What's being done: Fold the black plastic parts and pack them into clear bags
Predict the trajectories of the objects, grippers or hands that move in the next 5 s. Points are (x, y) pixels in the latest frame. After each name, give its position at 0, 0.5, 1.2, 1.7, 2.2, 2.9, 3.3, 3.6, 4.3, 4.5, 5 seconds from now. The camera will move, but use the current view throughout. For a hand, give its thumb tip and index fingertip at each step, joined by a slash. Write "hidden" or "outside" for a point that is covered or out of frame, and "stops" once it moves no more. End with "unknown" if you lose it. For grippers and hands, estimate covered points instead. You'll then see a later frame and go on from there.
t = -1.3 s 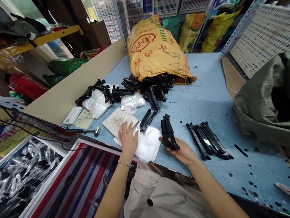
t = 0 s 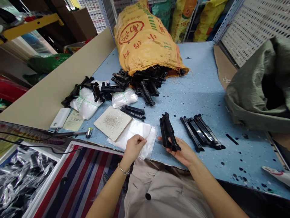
black plastic folding part: (168, 131) (161, 134) (163, 133) (156, 132) (152, 147) (150, 143) (116, 179) hidden hidden hidden hidden
black plastic folding part: (194, 133) (194, 133) (194, 133) (194, 133) (194, 133) (194, 133) (194, 133) (187, 135) (159, 131) (153, 134) (148, 137)
clear plastic bag: (146, 140) (144, 143) (144, 147) (143, 147) (140, 147) (143, 139) (116, 170) hidden hidden hidden hidden
left hand: (145, 140)/(144, 144) (143, 140)/(144, 140) (146, 142)/(140, 140) (140, 140)/(138, 140) (133, 140)/(137, 132) (142, 155)/(149, 138) (120, 194)/(127, 184) unknown
right hand: (168, 139)/(164, 138) (161, 142)/(157, 141) (163, 142)/(161, 143) (156, 140)/(154, 140) (156, 152)/(151, 156) (152, 148)/(149, 153) (183, 140)/(180, 133) (196, 140)/(196, 134) (161, 139)/(158, 139) (159, 140)/(157, 139) (160, 142)/(161, 140)

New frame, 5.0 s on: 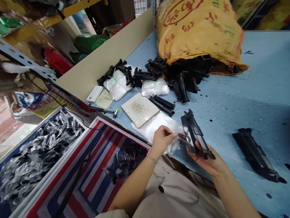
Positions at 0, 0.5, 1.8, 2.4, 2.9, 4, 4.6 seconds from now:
black plastic folding part: (196, 134) (198, 132) (256, 146) (204, 152) (187, 139) hidden hidden
black plastic folding part: (256, 154) (256, 154) (256, 154) (256, 154) (256, 154) (241, 157) (188, 136)
clear plastic bag: (175, 140) (175, 142) (197, 124) (183, 127) (175, 134) hidden hidden
left hand: (179, 135)/(171, 134) (176, 134)/(167, 131) (182, 132)/(189, 123) (180, 154)/(197, 138) (180, 178)/(192, 168) (170, 136)/(167, 138) (167, 131)/(165, 126)
right hand: (190, 143)/(191, 141) (192, 141)/(189, 139) (238, 158)/(224, 148) (198, 154)/(193, 150) (187, 164)/(183, 152) (245, 164)/(242, 159) (187, 141)/(182, 141)

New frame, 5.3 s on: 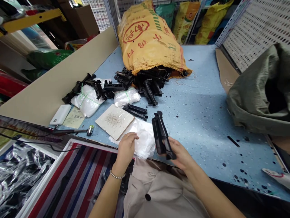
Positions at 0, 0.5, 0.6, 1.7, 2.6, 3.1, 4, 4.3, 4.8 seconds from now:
black plastic folding part: (162, 135) (151, 148) (151, 146) hidden hidden hidden hidden hidden hidden
black plastic folding part: (136, 111) (136, 111) (136, 111) (134, 110) (175, 134) (174, 145) (167, 152) (169, 142) (177, 138)
clear plastic bag: (144, 142) (139, 139) (141, 135) hidden hidden hidden hidden hidden hidden
left hand: (135, 139)/(139, 137) (143, 152)/(151, 141) (141, 152)/(149, 144) unknown
right hand: (161, 142)/(157, 143) (154, 146)/(152, 148) (155, 146)/(152, 146) (141, 115)/(141, 107) (180, 130)/(176, 133) (181, 133)/(181, 140) (175, 142)/(180, 145) (175, 133)/(175, 145) (168, 121)/(169, 125)

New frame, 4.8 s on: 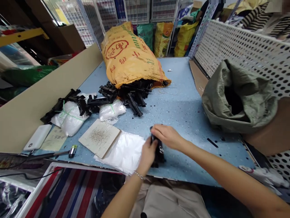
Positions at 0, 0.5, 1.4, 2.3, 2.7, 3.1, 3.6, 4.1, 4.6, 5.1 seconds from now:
black plastic folding part: (157, 149) (189, 151) stops
black plastic folding part: (140, 99) (146, 110) (151, 138) (179, 155) stops
black plastic folding part: (134, 105) (134, 105) (134, 105) (149, 140) (145, 143) (138, 140) (168, 154) stops
black plastic folding part: hidden hidden hidden hidden hidden hidden (140, 91) (151, 148) (145, 146) (156, 155)
left hand: (158, 141)/(158, 137) (143, 126)/(146, 122) (153, 131)/(149, 128) (155, 134)/(153, 132) (147, 133)/(149, 135) (145, 144)/(135, 133) (154, 145)/(150, 135) (151, 132)/(158, 134) (142, 132)/(146, 131) (153, 143)/(150, 136)
right hand: (150, 132)/(152, 135) (153, 114)/(149, 121) (158, 150)/(160, 154) (155, 130)/(156, 130) (154, 153)/(153, 152) (153, 157)/(153, 161) (141, 91)/(142, 89) (156, 135)/(156, 130) (151, 165)/(155, 164) (141, 108)/(144, 103)

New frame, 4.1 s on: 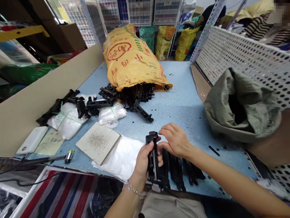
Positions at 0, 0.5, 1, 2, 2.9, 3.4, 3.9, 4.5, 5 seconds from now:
black plastic folding part: (153, 157) (146, 154) (157, 163) (161, 149) stops
black plastic folding part: (143, 113) (143, 113) (141, 110) (152, 163) (152, 171) (144, 192) outside (175, 178) (145, 158)
clear plastic bag: hidden hidden hidden hidden hidden hidden hidden (137, 159) (133, 171)
left hand: (154, 142)/(160, 143) (144, 140)/(148, 138) (154, 150)/(151, 142) (150, 145)/(152, 147) (146, 149)/(155, 154) (139, 165)/(151, 173) (157, 192)/outside (143, 158)/(144, 160) (136, 157)/(134, 158)
right hand: (159, 144)/(158, 138) (153, 176)/(156, 174) (143, 113)/(146, 108) (156, 146)/(158, 153) unknown

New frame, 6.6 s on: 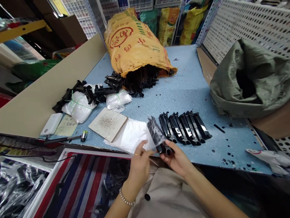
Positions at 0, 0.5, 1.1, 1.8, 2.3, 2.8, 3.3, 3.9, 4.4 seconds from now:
black plastic folding part: (167, 127) (167, 127) (158, 116) (156, 127) (155, 128) (146, 127) (148, 130) (147, 140) (143, 136)
black plastic folding part: (158, 136) (123, 169) hidden hidden hidden hidden hidden hidden hidden
clear plastic bag: (155, 133) (124, 160) hidden hidden hidden hidden hidden hidden hidden
clear plastic bag: hidden hidden hidden (141, 137) (140, 139) (139, 146) (140, 144) (139, 134) (141, 133)
left hand: (146, 156)/(154, 148) (127, 187)/(133, 177) (140, 153)/(140, 153) (139, 139)/(135, 137) (138, 139)/(136, 135) (135, 139)/(135, 136) (133, 139)/(138, 136) (137, 151)/(143, 134) (143, 160)/(150, 144)
right hand: (164, 142)/(161, 144) (158, 143)/(148, 139) (163, 119)/(157, 115) (157, 133)/(153, 133) (155, 136)/(151, 135) (146, 135)/(142, 135) (148, 135)/(145, 135) (149, 144)/(147, 149) (145, 146)/(145, 149)

